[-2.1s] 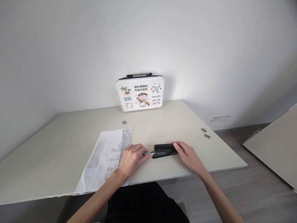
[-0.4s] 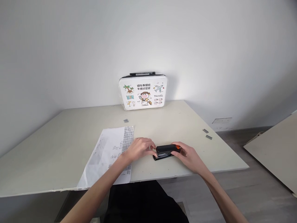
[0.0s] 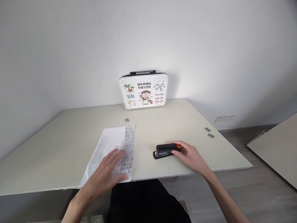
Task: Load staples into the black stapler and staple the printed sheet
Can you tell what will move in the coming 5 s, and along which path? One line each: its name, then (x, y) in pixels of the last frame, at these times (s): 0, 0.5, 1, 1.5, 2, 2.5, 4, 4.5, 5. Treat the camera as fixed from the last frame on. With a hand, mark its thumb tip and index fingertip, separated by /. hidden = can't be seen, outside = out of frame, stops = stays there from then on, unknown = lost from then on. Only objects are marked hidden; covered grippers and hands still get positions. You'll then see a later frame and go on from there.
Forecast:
printed paper sheet: (111, 154) (119, 154) (130, 150) (134, 148) (136, 145) (137, 144) hidden (137, 145) (136, 144)
left hand: (126, 176)/(127, 154) (129, 180)/(131, 159) (144, 172)/(144, 152) (151, 171)/(150, 151) (159, 163)/(159, 147) (162, 163)/(160, 148) unknown
right hand: (174, 150)/(172, 146) (173, 150)/(172, 146) (173, 151)/(171, 146) (172, 151)/(171, 147) (174, 151)/(173, 147) (158, 135)/(156, 140) (150, 141)/(150, 144) (152, 144)/(149, 142) (149, 144)/(148, 138)

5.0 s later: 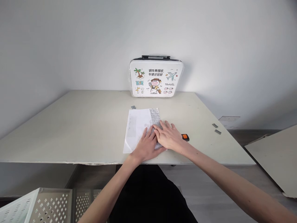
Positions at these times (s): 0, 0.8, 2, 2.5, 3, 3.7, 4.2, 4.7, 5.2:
black stapler with orange button: (179, 138) (177, 140) (171, 127) (159, 126) (155, 132) (155, 132) (149, 139) (154, 133) (146, 124)
printed paper sheet: (143, 130) (142, 132) hidden (195, 127) stops
left hand: (168, 149)/(164, 130) (156, 149)/(155, 130) unknown
right hand: (156, 131)/(154, 126) (176, 142)/(176, 137) (170, 129)/(171, 126) (158, 128)/(159, 125) (167, 126)/(160, 128) (158, 134)/(158, 130) (155, 144)/(146, 146) (166, 137)/(156, 134) (148, 127)/(148, 123)

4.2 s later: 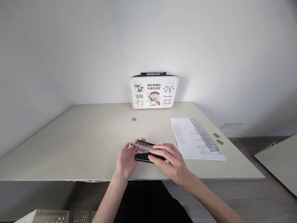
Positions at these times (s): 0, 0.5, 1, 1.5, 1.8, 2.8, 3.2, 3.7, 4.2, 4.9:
black stapler with orange button: (150, 152) (154, 147) (146, 137) (131, 123) (128, 123) (132, 121) stops
strip of staples: hidden hidden hidden (123, 150) (123, 151) (203, 148) (232, 148) (226, 147) stops
left hand: (133, 142)/(139, 140) (128, 144)/(132, 140) (135, 146)/(135, 138) (121, 145)/(122, 141) (118, 145)/(122, 140) (121, 144)/(125, 139) (122, 144)/(125, 139) (122, 145)/(125, 141) stops
right hand: (157, 157)/(147, 160) (167, 151)/(156, 148) (149, 139)/(149, 136) (133, 126)/(134, 121) (129, 126)/(128, 123) (220, 139)/(220, 140) (226, 146)/(226, 145) (169, 157)/(167, 163) stops

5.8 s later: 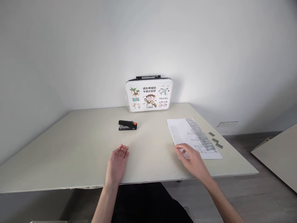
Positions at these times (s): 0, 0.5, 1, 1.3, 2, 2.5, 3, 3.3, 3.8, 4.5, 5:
printed paper sheet: (192, 138) (182, 147) (154, 165) (127, 164) (124, 155) (121, 155) stops
left hand: (120, 150)/(121, 146) (129, 147)/(133, 147) (156, 156)/(157, 147) (132, 151)/(131, 148) (135, 138)/(133, 133) (111, 150)/(109, 142) (111, 150)/(109, 143) (109, 149)/(108, 143) (109, 149)/(108, 144) (110, 150)/(109, 143) (107, 151)/(108, 144)
right hand: (177, 150)/(174, 150) (176, 168)/(175, 155) (180, 161)/(175, 151) (189, 152)/(185, 148) (187, 152)/(184, 150) stops

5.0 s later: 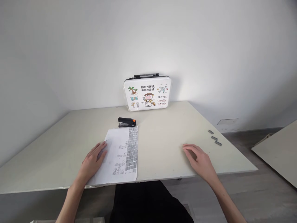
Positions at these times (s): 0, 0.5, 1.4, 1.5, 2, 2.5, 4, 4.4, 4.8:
black stapler with orange button: (127, 122) (127, 122) (140, 122) (150, 131) (175, 149) (174, 148) stops
strip of staples: hidden hidden hidden (131, 121) (131, 121) (131, 121) (138, 121) (149, 136) (151, 144)
left hand: (106, 151)/(107, 144) (106, 144)/(107, 138) (137, 123)/(137, 119) (147, 131)/(146, 127) (173, 151)/(171, 145) (165, 154)/(161, 151) (139, 121)/(137, 124) (148, 136)/(151, 138) (149, 146)/(153, 142)
right hand: (186, 151)/(183, 151) (186, 151)/(183, 150) (186, 150)/(182, 150) (186, 150)/(182, 150) (190, 145)/(184, 147) (187, 144)/(182, 146) stops

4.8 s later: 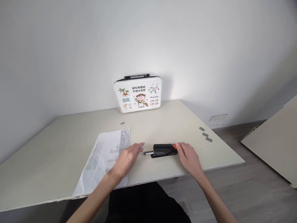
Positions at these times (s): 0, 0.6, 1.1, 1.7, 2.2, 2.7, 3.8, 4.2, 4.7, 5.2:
strip of staples: (142, 147) (147, 152) (148, 152) (149, 152) (147, 152) (148, 152) (150, 153) (148, 153) hidden hidden
left hand: (142, 149)/(145, 144) (146, 153)/(150, 148) (146, 153)/(150, 148) (147, 153)/(149, 152) (149, 154)/(150, 154) (145, 151)/(149, 148) (150, 152)/(151, 152) (149, 155)/(149, 151) (155, 158)/(153, 156) (159, 160)/(155, 153)
right hand: (178, 145)/(175, 149) (178, 145)/(175, 149) (178, 145)/(175, 149) (178, 145)/(175, 149) (178, 145)/(174, 149) (178, 145)/(175, 149) (178, 145)/(175, 149) (178, 145)/(175, 149) (172, 152)/(171, 146) (172, 153)/(171, 147)

